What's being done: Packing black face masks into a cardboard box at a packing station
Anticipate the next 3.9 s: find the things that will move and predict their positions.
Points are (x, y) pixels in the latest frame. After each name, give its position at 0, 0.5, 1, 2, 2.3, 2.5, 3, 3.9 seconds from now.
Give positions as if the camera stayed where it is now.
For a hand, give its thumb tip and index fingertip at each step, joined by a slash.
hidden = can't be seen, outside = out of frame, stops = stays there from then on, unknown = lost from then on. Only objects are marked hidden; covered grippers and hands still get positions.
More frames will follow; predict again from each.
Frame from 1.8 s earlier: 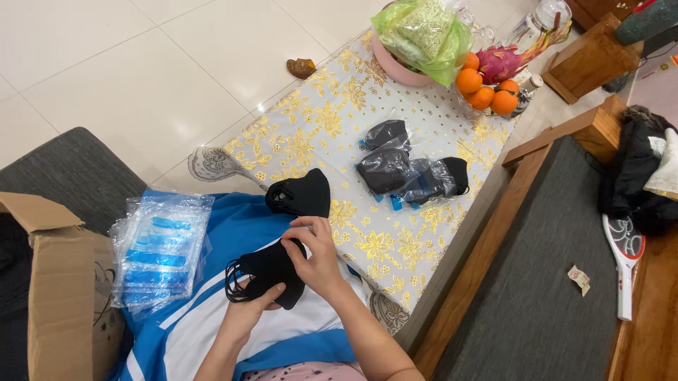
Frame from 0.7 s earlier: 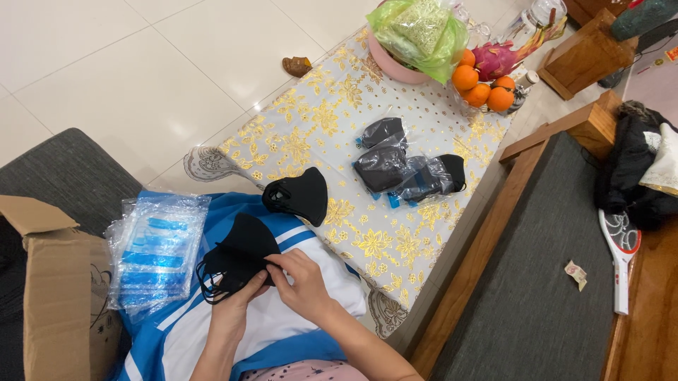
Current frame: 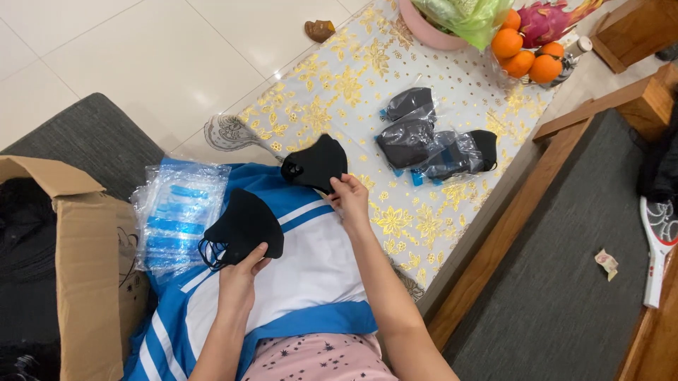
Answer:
bunch of black face masks: (246, 226) (252, 228) (258, 227) (281, 234) (282, 239) (280, 241) (251, 232) (259, 228)
black face mask: hidden hidden hidden hidden hidden hidden (272, 216) (321, 164)
left hand: (264, 246)/(257, 235) (270, 248)/(265, 237) (276, 247)/(270, 235) (293, 255)/(287, 242) (295, 256)/(291, 245) (292, 255)/(288, 244) (276, 242)/(272, 233) (272, 244)/(263, 233)
right hand: (332, 179)/(340, 178) (338, 178)/(346, 179) (338, 182)/(352, 181) (296, 222)/(297, 198) (299, 215)/(298, 202) (295, 218)/(296, 210) (284, 239)/(282, 231) (337, 183)/(342, 181)

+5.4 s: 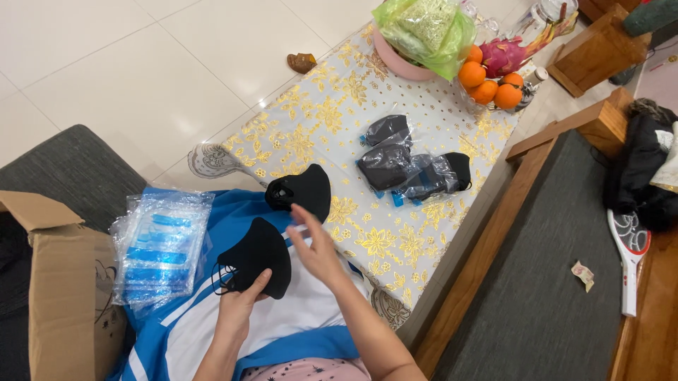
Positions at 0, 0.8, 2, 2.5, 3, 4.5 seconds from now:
bunch of black face masks: (257, 259) (269, 272) (243, 255) (246, 257) (255, 259) (268, 274)
left hand: (269, 272)/(262, 262) (280, 281)/(277, 276) (256, 272)/(247, 258) (258, 273)/(250, 258) (267, 275)/(260, 260) (278, 278)/(274, 268)
right hand: (290, 229)/(292, 205) (284, 242)/(281, 241) (317, 203)/(324, 203) (323, 202)/(331, 200) (315, 208)/(321, 205) (276, 249)/(275, 247)

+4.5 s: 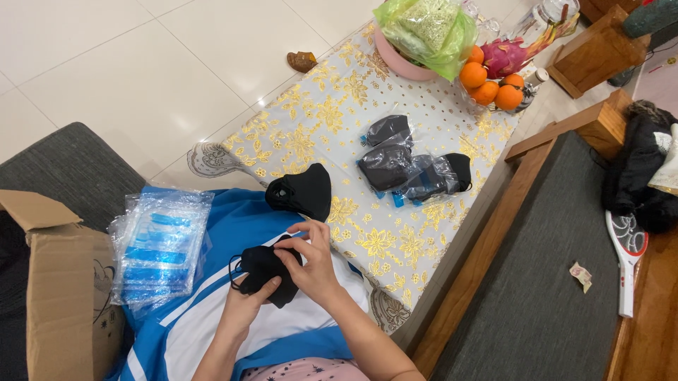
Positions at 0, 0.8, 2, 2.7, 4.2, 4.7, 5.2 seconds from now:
bunch of black face masks: (268, 273) (241, 260) (250, 255) (253, 254) (284, 204) (306, 190) (306, 191)
black face mask: hidden (257, 243) (307, 188) (307, 186) hidden hidden hidden
left hand: (278, 277)/(274, 268) (262, 267)/(257, 256) (263, 272)/(258, 261) (266, 272)/(262, 264) (238, 263)/(224, 255) (248, 267)/(237, 255) (257, 263)/(247, 247)
right hand: (277, 249)/(275, 247) (273, 267)/(264, 259) (325, 200)/(330, 192) (320, 209)/(327, 199) (300, 215)/(307, 216) (324, 198)/(330, 198) (310, 202)/(331, 192)

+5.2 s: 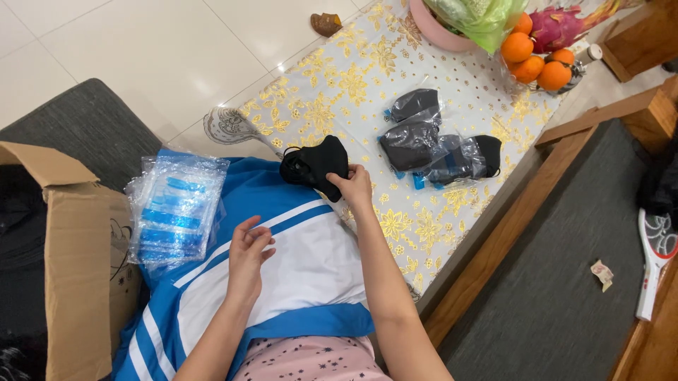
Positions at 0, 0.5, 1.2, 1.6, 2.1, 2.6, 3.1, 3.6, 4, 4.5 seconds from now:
stack of black face masks: (318, 167) (324, 168) (336, 174) (333, 177) (336, 179) (322, 206) (279, 226) (281, 236) (290, 234) (277, 241)
left hand: (269, 235)/(259, 218) (319, 170)/(308, 126) (335, 184)/(350, 157) (325, 181)/(346, 162) (327, 190)/(349, 154) (316, 189)/(297, 167) (276, 194)/(289, 192) (215, 221)/(187, 202) (186, 221)/(186, 211) (180, 224)/(186, 208)
right hand: (326, 176)/(348, 167) (326, 182)/(348, 160) (344, 189)/(353, 166) (347, 189)/(353, 171) (344, 190)/(351, 167) (327, 201)/(333, 191) (300, 211)/(304, 196) (310, 217)/(317, 210) (314, 218)/(321, 212) (293, 233)/(301, 212)

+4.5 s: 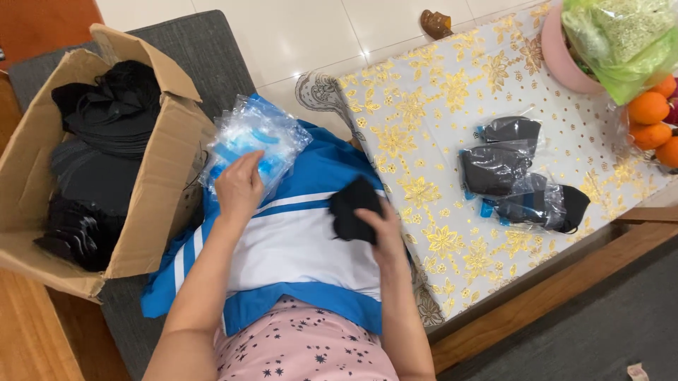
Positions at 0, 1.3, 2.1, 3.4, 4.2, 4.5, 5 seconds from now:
stack of black face masks: (356, 211) (307, 228) (432, 208) (427, 206) (405, 194) (406, 197) (378, 194)
clear plastic bag with blue print: (254, 148) (320, 128) (379, 166) (416, 164) (395, 184) (399, 190) (374, 193)
left hand: (254, 165)/(264, 152) (287, 148)/(301, 147) (400, 194)/(400, 180) (396, 189)/(366, 146) (398, 227)/(399, 202) (383, 222)/(387, 204) (364, 182)/(363, 174)
right hand: (352, 211)/(365, 194) (308, 229)/(298, 191) (425, 210)/(449, 205) (425, 202)/(437, 197) (415, 200)/(424, 195) (428, 207)/(429, 194) (421, 216)/(482, 202)

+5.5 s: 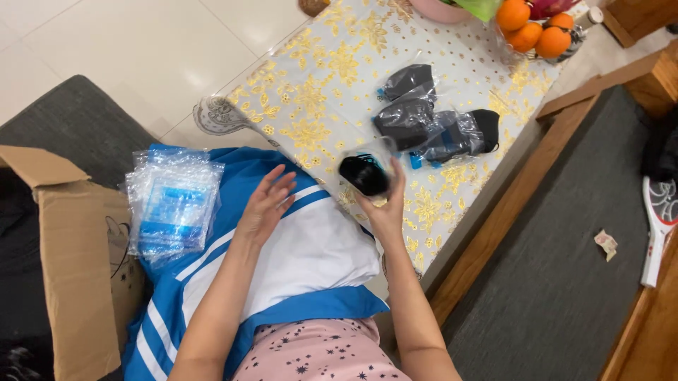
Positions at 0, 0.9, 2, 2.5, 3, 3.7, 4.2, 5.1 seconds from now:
stack of black face masks: (364, 175) (455, 172) hidden hidden (459, 170) stops
clear plastic bag with blue print: (369, 171) (458, 172) hidden hidden (460, 169) stops
stack of black face masks: outside outside outside (9, 221) outside (298, 244) (308, 194) (342, 163)
left hand: (290, 192)/(282, 166) (241, 230)/(244, 213) outside outside outside (289, 248)/(289, 219) (296, 202)/(285, 183) (331, 173)/(344, 137)
right hand: (354, 195)/(396, 156) (453, 169)/(488, 178) (338, 179)/(353, 161) (341, 178)/(355, 159) (345, 181)/(356, 163) (288, 253)/(288, 207) (313, 220)/(336, 170) (352, 176)/(359, 157)

